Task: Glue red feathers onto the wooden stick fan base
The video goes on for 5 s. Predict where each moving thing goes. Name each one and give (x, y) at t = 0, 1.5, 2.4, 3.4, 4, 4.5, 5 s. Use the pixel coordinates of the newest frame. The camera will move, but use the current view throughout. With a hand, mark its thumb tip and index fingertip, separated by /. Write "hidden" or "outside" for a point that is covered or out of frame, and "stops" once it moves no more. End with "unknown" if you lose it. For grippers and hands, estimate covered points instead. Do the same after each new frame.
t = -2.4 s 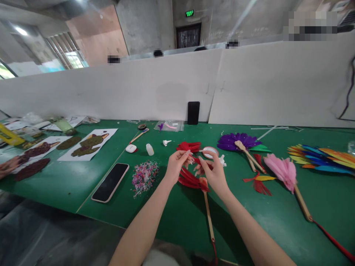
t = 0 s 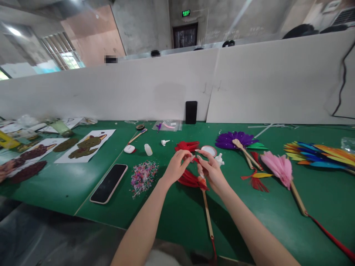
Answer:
left hand: (191, 158)/(192, 157) (189, 158)/(193, 156) (164, 147)/(164, 154) (186, 151)/(184, 154) (188, 154)/(187, 155) (189, 154)/(187, 155) (183, 151)/(187, 155)
right hand: (198, 158)/(198, 153) (197, 157)/(199, 152) (200, 157)/(200, 152) (192, 160)/(189, 167) (193, 160)/(191, 166) stops

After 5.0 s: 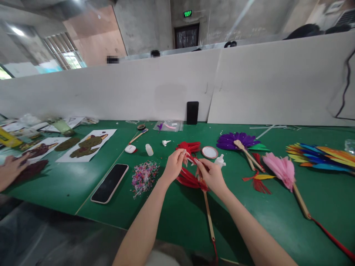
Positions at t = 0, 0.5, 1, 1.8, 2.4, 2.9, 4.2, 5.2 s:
left hand: (185, 152)/(189, 155) (189, 153)/(188, 156) (192, 155)/(188, 157) (186, 149)/(184, 156) (185, 153)/(185, 157) (167, 146)/(169, 152) (185, 151)/(183, 161) (186, 153)/(185, 158)

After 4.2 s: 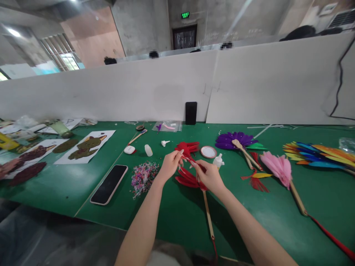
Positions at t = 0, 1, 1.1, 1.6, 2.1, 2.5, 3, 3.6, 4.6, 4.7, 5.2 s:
left hand: (184, 151)/(183, 161) (185, 153)/(184, 158) (183, 153)/(183, 159) (184, 152)/(184, 158) (188, 159)/(180, 160) (176, 157)/(173, 154) (179, 158)/(172, 149) (164, 156)/(164, 149) (195, 164)/(196, 170) (195, 162)/(194, 169) (198, 164)/(193, 172)
right hand: (193, 163)/(192, 169) (195, 163)/(193, 166) (194, 164)/(193, 166) (195, 163)/(193, 166) (198, 161)/(196, 164) (198, 160)/(196, 163) (198, 159)/(197, 163) (198, 159)/(197, 163) (212, 165)/(206, 156) (217, 168)/(213, 160) (204, 194)/(208, 177)

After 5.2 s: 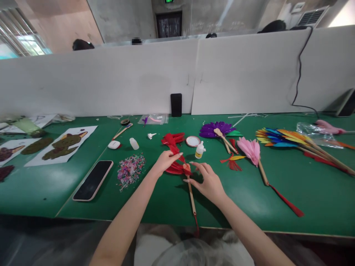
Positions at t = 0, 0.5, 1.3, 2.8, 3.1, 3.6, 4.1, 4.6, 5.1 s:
red feather: (175, 151) (178, 155) (174, 160) stops
right hand: (187, 179)/(191, 164) (186, 181)/(187, 163) (188, 180)/(184, 166) (188, 190)/(183, 170) (188, 190)/(183, 170) stops

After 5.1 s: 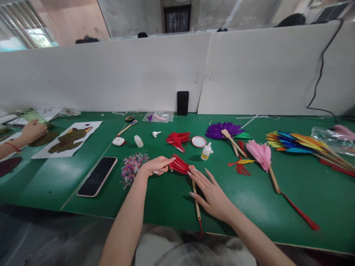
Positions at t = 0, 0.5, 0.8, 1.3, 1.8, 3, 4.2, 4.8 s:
red feather: (176, 140) (176, 140) (176, 139) (176, 130) (202, 145) stops
left hand: (177, 159)/(171, 170) (169, 148)/(167, 157) (182, 142)/(176, 145) (180, 138)/(178, 142) (189, 151)/(189, 145) (194, 148)/(190, 157) stops
right hand: (193, 193)/(187, 174) (193, 193)/(187, 172) (198, 182)/(192, 168) (207, 171)/(202, 170) (194, 143)/(188, 143) (200, 143)/(198, 148) stops

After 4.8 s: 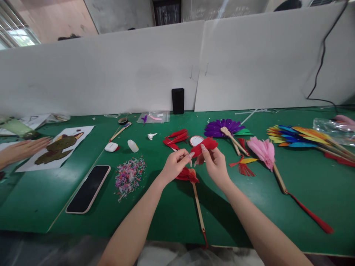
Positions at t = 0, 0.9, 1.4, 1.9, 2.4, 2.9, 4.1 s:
right hand: (201, 147)/(199, 150) (201, 148)/(198, 150) (204, 147)/(199, 149) (198, 149)/(196, 150) (199, 151)/(196, 150) (196, 155)/(197, 154) (200, 145)/(198, 148)

